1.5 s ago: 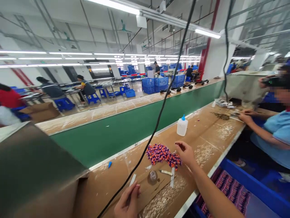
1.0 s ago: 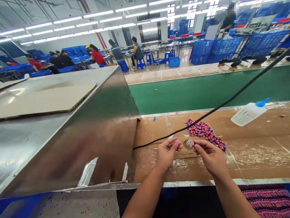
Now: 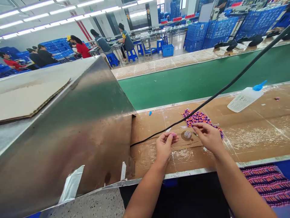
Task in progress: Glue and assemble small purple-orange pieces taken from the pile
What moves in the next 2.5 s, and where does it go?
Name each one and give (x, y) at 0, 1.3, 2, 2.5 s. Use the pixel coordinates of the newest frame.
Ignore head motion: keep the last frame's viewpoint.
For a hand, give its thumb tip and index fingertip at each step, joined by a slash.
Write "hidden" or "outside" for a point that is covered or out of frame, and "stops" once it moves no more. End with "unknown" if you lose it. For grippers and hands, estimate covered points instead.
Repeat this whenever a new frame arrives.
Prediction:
small purple-orange plastic piece: (193, 125) (181, 136) (176, 136) (176, 137)
right hand: (191, 128)/(189, 128) (182, 137)/(180, 137) (177, 138)/(174, 136) (178, 138)/(175, 136)

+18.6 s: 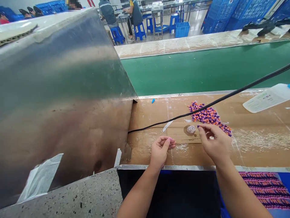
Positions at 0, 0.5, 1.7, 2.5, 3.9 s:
small purple-orange plastic piece: (198, 127) (177, 141) (170, 141) (170, 142) (174, 144)
left hand: (172, 138)/(171, 139) (175, 143)/(173, 141) (167, 141)/(166, 140) (169, 142)/(168, 142) (171, 147)/(173, 144)
right hand: (197, 128)/(195, 129) (178, 140)/(176, 142) (171, 142)/(167, 142) (172, 143)/(168, 143) (176, 145)/(173, 145)

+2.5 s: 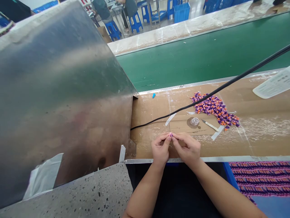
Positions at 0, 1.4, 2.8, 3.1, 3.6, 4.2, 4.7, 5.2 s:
small purple-orange plastic piece: (172, 136) (176, 138) (186, 139) (187, 142) (190, 149) (193, 160) (192, 166) (198, 182)
small pink plastic piece: (170, 134) (174, 137) (183, 138) (186, 141) (190, 145) (189, 159) (188, 162) (195, 173)
left hand: (170, 136)/(170, 136) (173, 141)/(175, 138) (170, 141)/(173, 137) (167, 142)/(171, 140) (144, 164)/(147, 163) (188, 161)/(191, 160) (184, 164)/(190, 162) (192, 174)/(192, 174)
right hand: (174, 137)/(170, 138) (178, 138)/(175, 139) (188, 139)/(185, 141) (191, 143)/(189, 145) (192, 145)/(190, 145) (193, 161)/(189, 160) (194, 167)/(191, 165) (197, 172)/(194, 175)

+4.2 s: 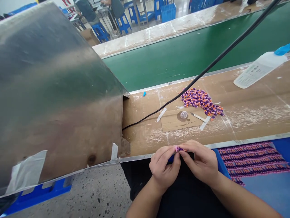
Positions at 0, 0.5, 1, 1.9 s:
small purple-orange plastic piece: (180, 149) (179, 154) (184, 168) (177, 152)
small pink plastic piece: (177, 148) (176, 151) (182, 160) (174, 150)
left hand: (176, 151)/(178, 149) (173, 154)/(177, 150) (179, 162)/(180, 161) (170, 152)/(173, 150)
right hand: (180, 150)/(176, 149) (181, 155)/(177, 153) (183, 159)/(181, 162) (180, 153)/(175, 153)

